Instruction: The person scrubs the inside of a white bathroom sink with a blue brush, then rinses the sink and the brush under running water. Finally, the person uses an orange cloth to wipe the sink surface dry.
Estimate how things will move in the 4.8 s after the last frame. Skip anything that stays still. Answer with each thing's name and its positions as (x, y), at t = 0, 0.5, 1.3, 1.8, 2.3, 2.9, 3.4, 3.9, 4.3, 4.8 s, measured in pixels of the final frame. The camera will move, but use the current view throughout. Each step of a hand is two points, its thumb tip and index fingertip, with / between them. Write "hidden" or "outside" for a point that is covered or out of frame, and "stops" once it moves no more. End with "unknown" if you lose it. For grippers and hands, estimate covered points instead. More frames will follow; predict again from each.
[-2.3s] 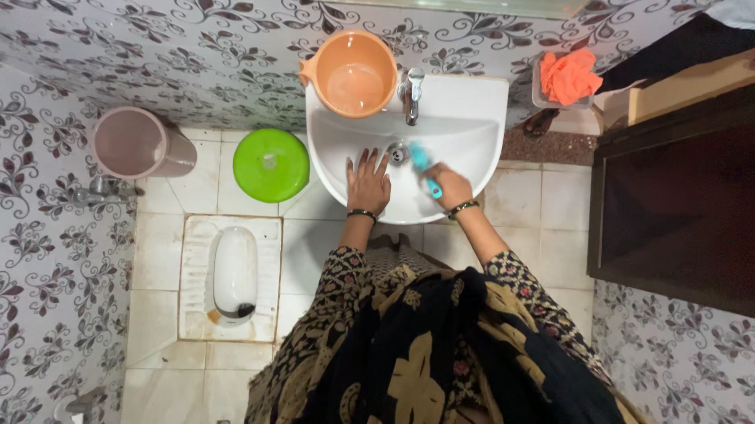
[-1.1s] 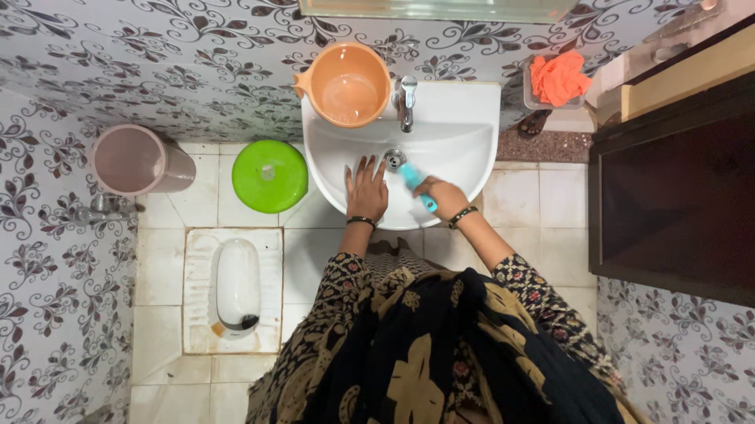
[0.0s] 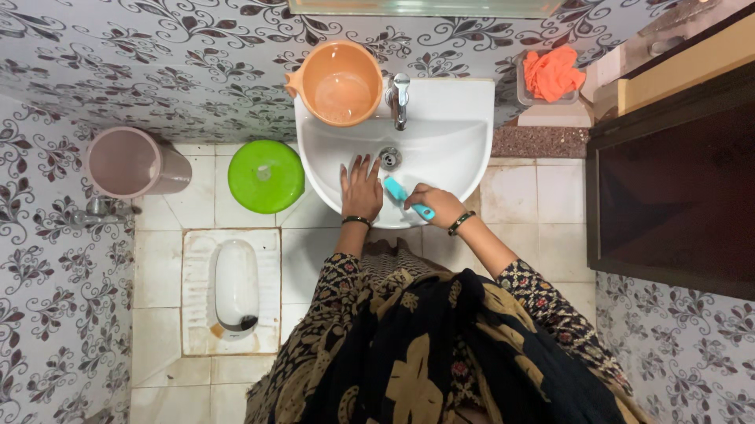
blue scrub brush: (408, 199) (438, 175) (440, 171) (399, 191) (412, 182) (411, 161) (413, 151) (389, 151) (415, 150) (439, 161)
right hand: (421, 210)/(409, 208) (439, 190)/(434, 187) (441, 188)/(437, 183) (400, 199)/(391, 192) (424, 195)/(412, 187) (427, 176)/(420, 176) (419, 158)/(416, 156) (411, 160)/(404, 161) (432, 162)/(421, 161) (445, 171)/(436, 165)

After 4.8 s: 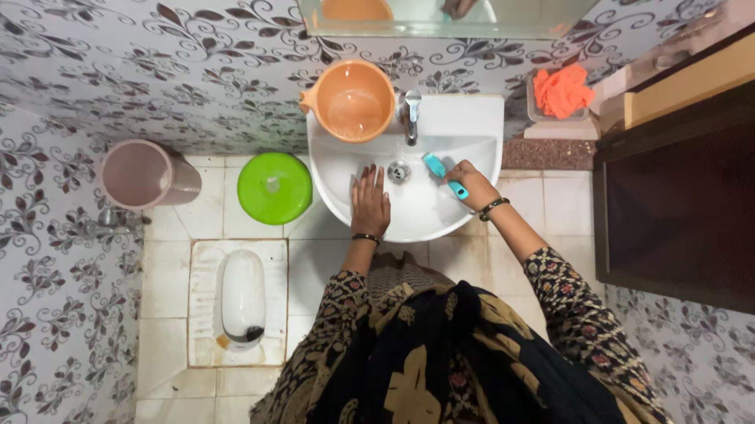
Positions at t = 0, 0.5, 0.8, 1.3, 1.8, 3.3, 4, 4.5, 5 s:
blue scrub brush: (446, 175) (432, 194) (439, 192) (443, 195) (434, 204) (451, 187) (428, 197) (398, 205) (415, 201)
right hand: (452, 185)/(443, 179) (434, 199)/(437, 194) (432, 208)/(439, 197) (444, 228)/(442, 205) (431, 227)/(435, 215) (439, 213)/(440, 210) (432, 217)/(425, 210) (402, 216)/(398, 209) (427, 221)/(419, 215)

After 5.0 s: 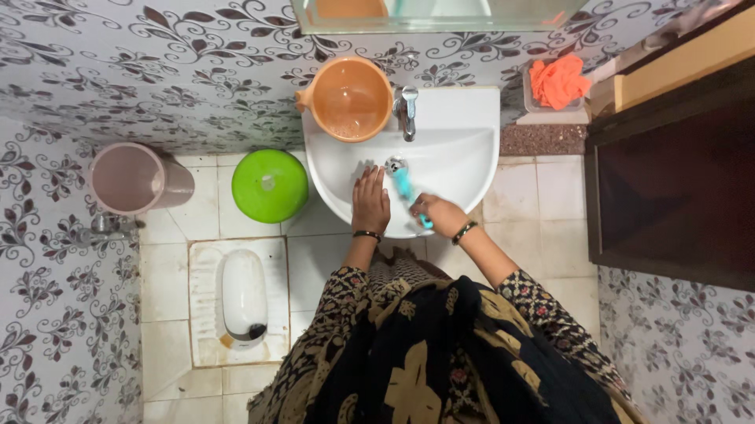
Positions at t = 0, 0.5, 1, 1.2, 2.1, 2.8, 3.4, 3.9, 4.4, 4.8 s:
blue scrub brush: (412, 198) (440, 187) (414, 208) (429, 204) (438, 192) (441, 191) (417, 203) (442, 183) (413, 205) (424, 195)
right hand: (424, 217)/(416, 212) (433, 214)/(432, 211) (420, 224)/(420, 222) (429, 216)/(428, 210) (430, 213)/(430, 207) (434, 215)/(433, 207) (422, 221)/(419, 214) (437, 210)/(433, 202) (421, 222)/(415, 215) (425, 213)/(421, 208)

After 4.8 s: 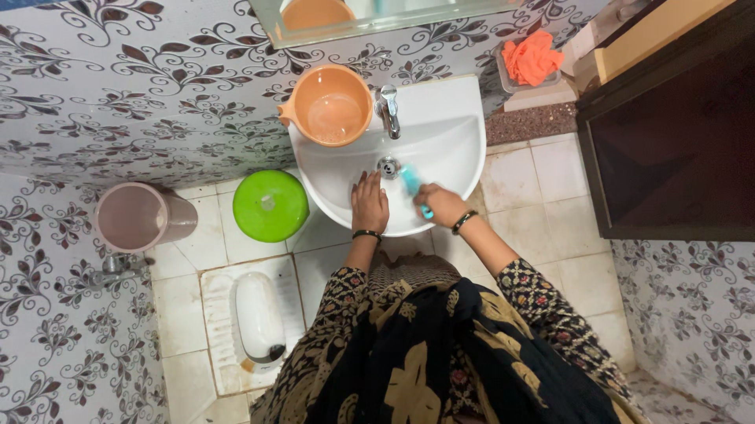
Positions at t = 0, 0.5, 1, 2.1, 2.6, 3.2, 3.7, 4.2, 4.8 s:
blue scrub brush: (418, 193) (424, 197) (430, 190) (382, 189) (421, 195) (407, 209) (440, 183) (417, 205) (436, 190)
right hand: (420, 210)/(416, 206) (426, 211)/(424, 207) (426, 210)/(424, 206) (391, 205)/(385, 195) (423, 210)/(420, 205) (416, 224)/(413, 220) (432, 205)/(431, 201) (419, 220)/(417, 215) (430, 211)/(429, 207)

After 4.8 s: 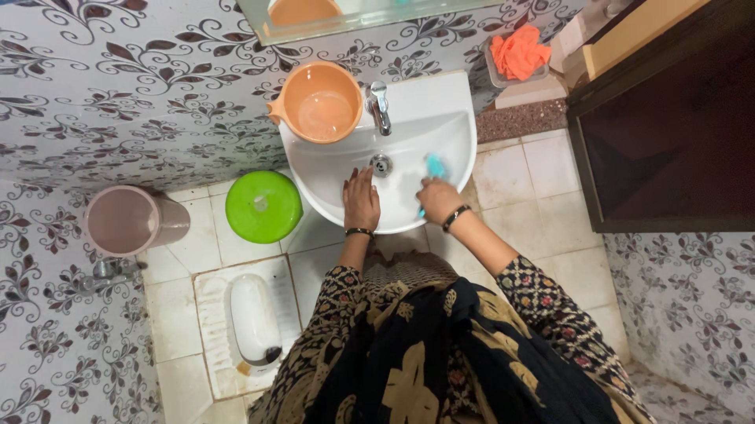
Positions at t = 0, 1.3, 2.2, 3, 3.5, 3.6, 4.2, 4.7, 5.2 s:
blue scrub brush: (429, 186) (412, 175) (395, 167) (372, 174) (415, 192) (390, 203) (439, 170) (405, 204) (416, 193)
left hand: (373, 189)/(370, 168) (371, 187)/(365, 164) (369, 189)/(355, 164) (367, 189)/(355, 164) (370, 191)/(358, 165) (370, 190)/(358, 165) (372, 189)/(365, 164) (375, 192)/(371, 166) (375, 189)/(370, 166)
right hand: (424, 207)/(423, 203) (411, 198)/(408, 192) (403, 182)/(397, 183) (384, 184)/(377, 179) (421, 190)/(416, 187) (402, 201)/(397, 201) (437, 187)/(436, 186) (411, 215)/(403, 214) (424, 207)/(413, 202)

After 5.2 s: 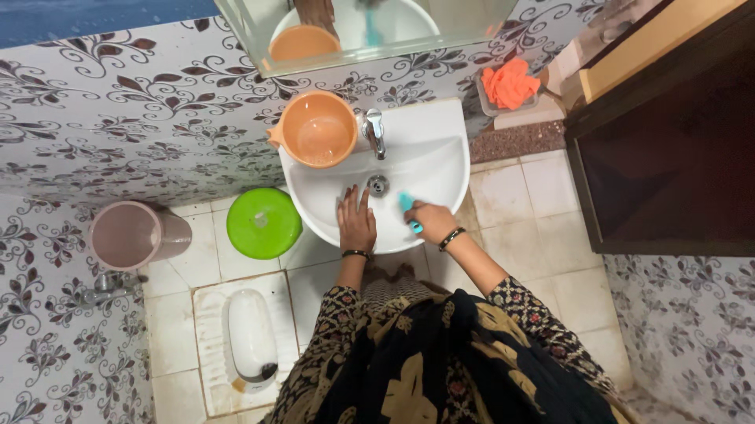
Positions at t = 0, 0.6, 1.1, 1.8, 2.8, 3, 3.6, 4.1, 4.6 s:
blue scrub brush: (410, 213) (401, 221) (417, 199) (413, 202) (427, 193) (404, 219) (410, 211) (378, 221) (374, 217)
left hand: (370, 209)/(366, 187) (369, 209)/(365, 188) (368, 210)/(364, 188) (367, 209)/(363, 188) (366, 209)/(362, 188) (366, 210)/(362, 187) (366, 209)/(362, 187) (356, 206)/(348, 185) (358, 208)/(349, 185)
right hand: (418, 227)/(408, 222) (409, 230)/(401, 231) (422, 209)/(413, 208) (421, 216)/(410, 211) (418, 208)/(418, 207) (414, 231)/(408, 229) (417, 225)/(409, 222) (384, 228)/(376, 227) (381, 222)/(371, 219)

